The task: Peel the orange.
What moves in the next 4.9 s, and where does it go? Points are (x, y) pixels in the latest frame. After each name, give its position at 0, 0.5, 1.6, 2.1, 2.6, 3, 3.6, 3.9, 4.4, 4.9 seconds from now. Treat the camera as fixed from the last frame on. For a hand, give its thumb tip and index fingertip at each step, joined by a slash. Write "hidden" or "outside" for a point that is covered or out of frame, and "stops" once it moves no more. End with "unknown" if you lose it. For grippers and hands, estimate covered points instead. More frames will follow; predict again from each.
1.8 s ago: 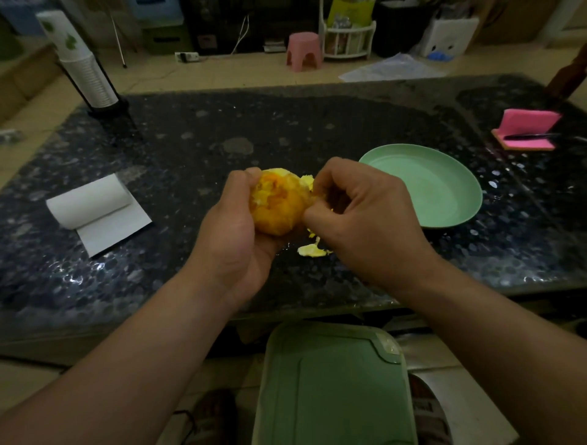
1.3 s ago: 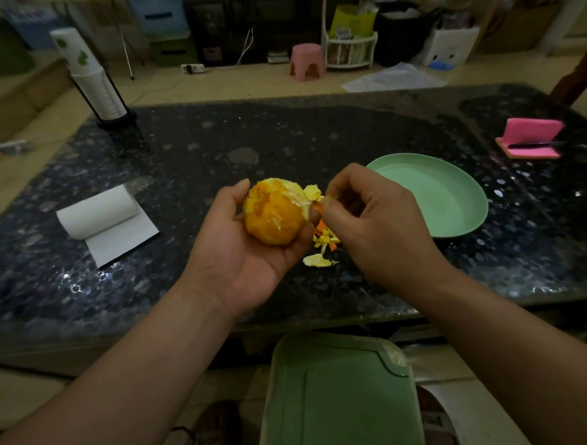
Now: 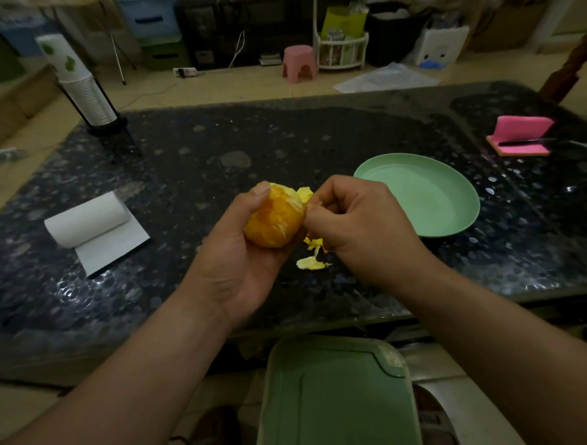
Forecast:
partly peeled orange: (273, 216) (271, 219) (290, 212) (293, 190) (298, 187) (288, 182) (294, 187) (293, 189) (280, 185) (287, 194)
left hand: (270, 192)/(284, 192) (262, 185)/(276, 202) (280, 191)/(299, 194) (282, 171)/(300, 175) (322, 210)/(297, 177) (310, 201)/(292, 174) (318, 212)/(295, 172) (318, 209)/(296, 181) (289, 192)/(303, 191) (316, 214)/(293, 183)
right hand: (310, 215)/(311, 219) (327, 209)/(324, 217) (321, 213)/(322, 216) (324, 188)/(322, 195) (330, 194)/(327, 199) (320, 188)/(319, 193) (324, 197)/(324, 199) (322, 199)/(326, 201) (331, 183)/(324, 191) (322, 193)/(318, 190)

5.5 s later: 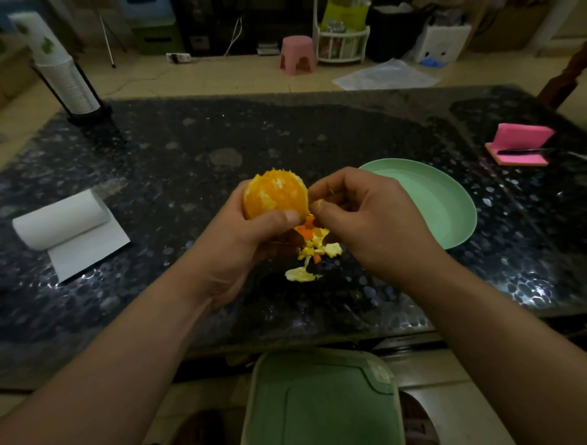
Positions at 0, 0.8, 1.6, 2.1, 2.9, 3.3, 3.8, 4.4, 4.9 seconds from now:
partly peeled orange: (276, 200) (269, 205) (266, 203) (272, 213) (255, 218) (262, 221) (266, 223) (267, 218) (264, 214)
left hand: (295, 220)/(284, 188) (280, 199)/(288, 195) (279, 196)/(284, 192) (282, 209)/(291, 203) (260, 213)/(277, 213) (275, 217)/(271, 206) (278, 224)/(285, 217) (288, 239)/(281, 203) (283, 236)/(279, 205)
right hand: (320, 205)/(313, 199) (299, 210)/(302, 208) (299, 212)/(299, 208) (307, 215)/(313, 223) (285, 223)/(290, 216) (294, 224)/(299, 232) (302, 227)/(306, 233) (307, 217)/(307, 228) (309, 212)/(306, 209)

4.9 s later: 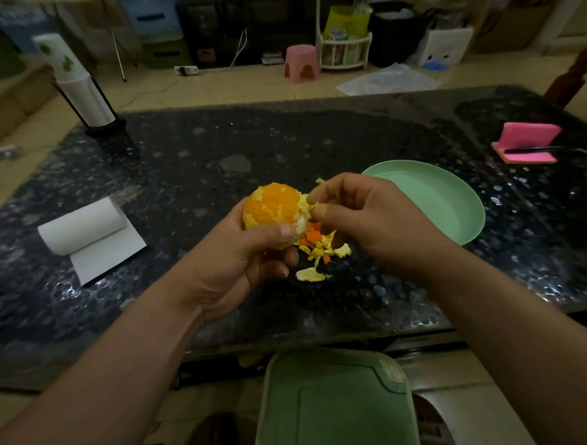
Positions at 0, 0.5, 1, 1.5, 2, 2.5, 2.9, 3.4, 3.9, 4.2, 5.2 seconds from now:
partly peeled orange: (275, 215) (285, 213) (292, 210) (283, 219) (275, 213) (272, 210) (278, 207) (286, 211) (282, 210) (278, 214) (264, 214)
left hand: (294, 234)/(289, 206) (316, 239)/(293, 201) (312, 234)/(304, 201) (295, 245)/(301, 211) (290, 227)/(295, 215) (288, 218)/(303, 218) (298, 225)/(289, 198) (309, 237)/(283, 188) (299, 230)/(291, 202) (292, 233)/(295, 214) (259, 226)/(297, 214)
right hand: (318, 212)/(315, 209) (319, 217)/(321, 214) (333, 201)/(333, 208) (329, 205)/(328, 209) (330, 212)/(330, 217) (323, 222)/(323, 222) (307, 209)/(313, 204) (314, 219)/(316, 220) (317, 218)/(326, 224) (322, 216)/(325, 222) (330, 202)/(326, 207)

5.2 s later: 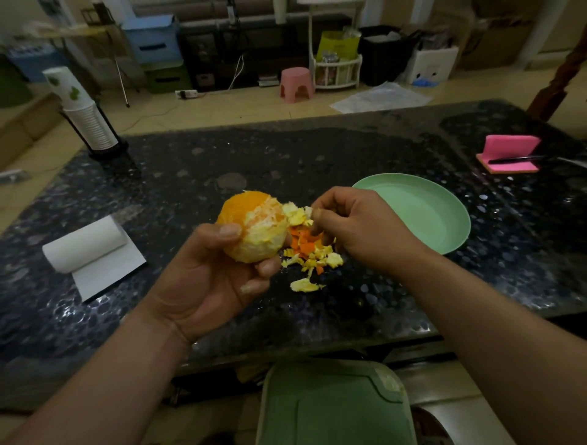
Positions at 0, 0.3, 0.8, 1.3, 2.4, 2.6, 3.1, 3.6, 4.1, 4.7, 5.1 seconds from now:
partly peeled orange: (253, 227) (260, 230) (266, 225) (267, 224) (269, 222) (267, 222) (271, 225) (262, 218) (269, 218) (263, 216) (268, 218)
left hand: (247, 237)/(285, 226) (267, 242)/(284, 229) (265, 229)/(292, 222) (269, 222)/(283, 219) (279, 229)/(278, 210) (284, 230)/(273, 208) (279, 236)/(277, 215) (272, 223)/(269, 213) (289, 228)/(263, 200) (282, 218)/(257, 201) (285, 224)/(263, 205)
right hand: (318, 215)/(314, 219) (319, 222)/(292, 225) (305, 212)/(300, 219) (310, 228)/(308, 234) (292, 219)/(296, 214) (296, 220)/(295, 218) (322, 216)/(323, 224) (286, 227)/(295, 232) (295, 232)/(302, 239) (295, 226)/(294, 233) (301, 227)/(304, 235)

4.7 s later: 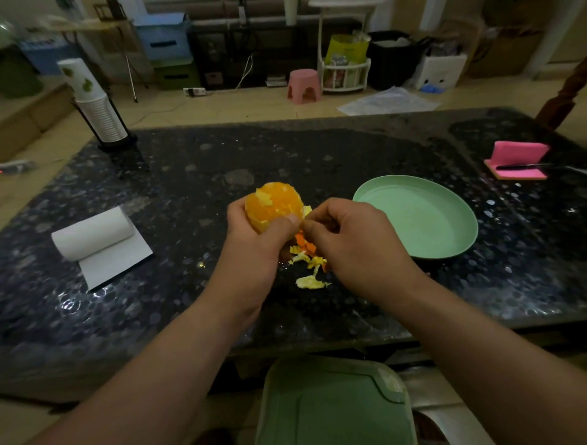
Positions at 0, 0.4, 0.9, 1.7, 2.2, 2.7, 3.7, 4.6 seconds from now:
partly peeled orange: (274, 210) (279, 212) (275, 215) (271, 211) (261, 210) (260, 209) (270, 212) (274, 212)
left hand: (294, 213)/(268, 195) (297, 219)/(275, 200) (272, 211)/(295, 214) (265, 197)/(303, 201) (275, 206)/(274, 202) (274, 209)/(281, 209) (276, 221)/(296, 216) (278, 220)/(287, 213)
right hand: (306, 222)/(305, 229) (312, 223)/(315, 231) (312, 223)/(313, 227) (315, 216)/(316, 221) (300, 218)/(298, 217) (303, 215)/(301, 224) (328, 216)/(319, 206) (314, 216)/(312, 212)

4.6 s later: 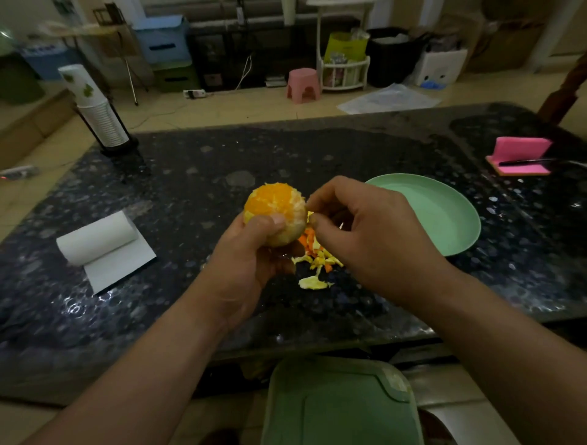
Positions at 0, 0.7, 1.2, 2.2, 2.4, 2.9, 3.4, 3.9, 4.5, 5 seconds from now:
partly peeled orange: (275, 214) (278, 222) (277, 216) (269, 209) (269, 208) (267, 206) (269, 203) (270, 207) (275, 208) (265, 201)
left hand: (279, 222)/(288, 215) (289, 235)/(282, 215) (279, 222)/(301, 224) (288, 218)/(274, 200) (280, 216)/(276, 201) (287, 217)/(272, 198) (275, 210)/(285, 203) (288, 213)/(277, 200) (282, 217)/(289, 211) (264, 204)/(288, 199)
right hand: (315, 217)/(313, 214) (311, 230)/(315, 231) (341, 214)/(323, 223) (304, 217)/(305, 227) (309, 215)/(307, 224) (299, 217)/(304, 226) (305, 220)/(304, 210) (306, 221)/(311, 225) (311, 222)/(318, 226) (313, 210)/(308, 210)

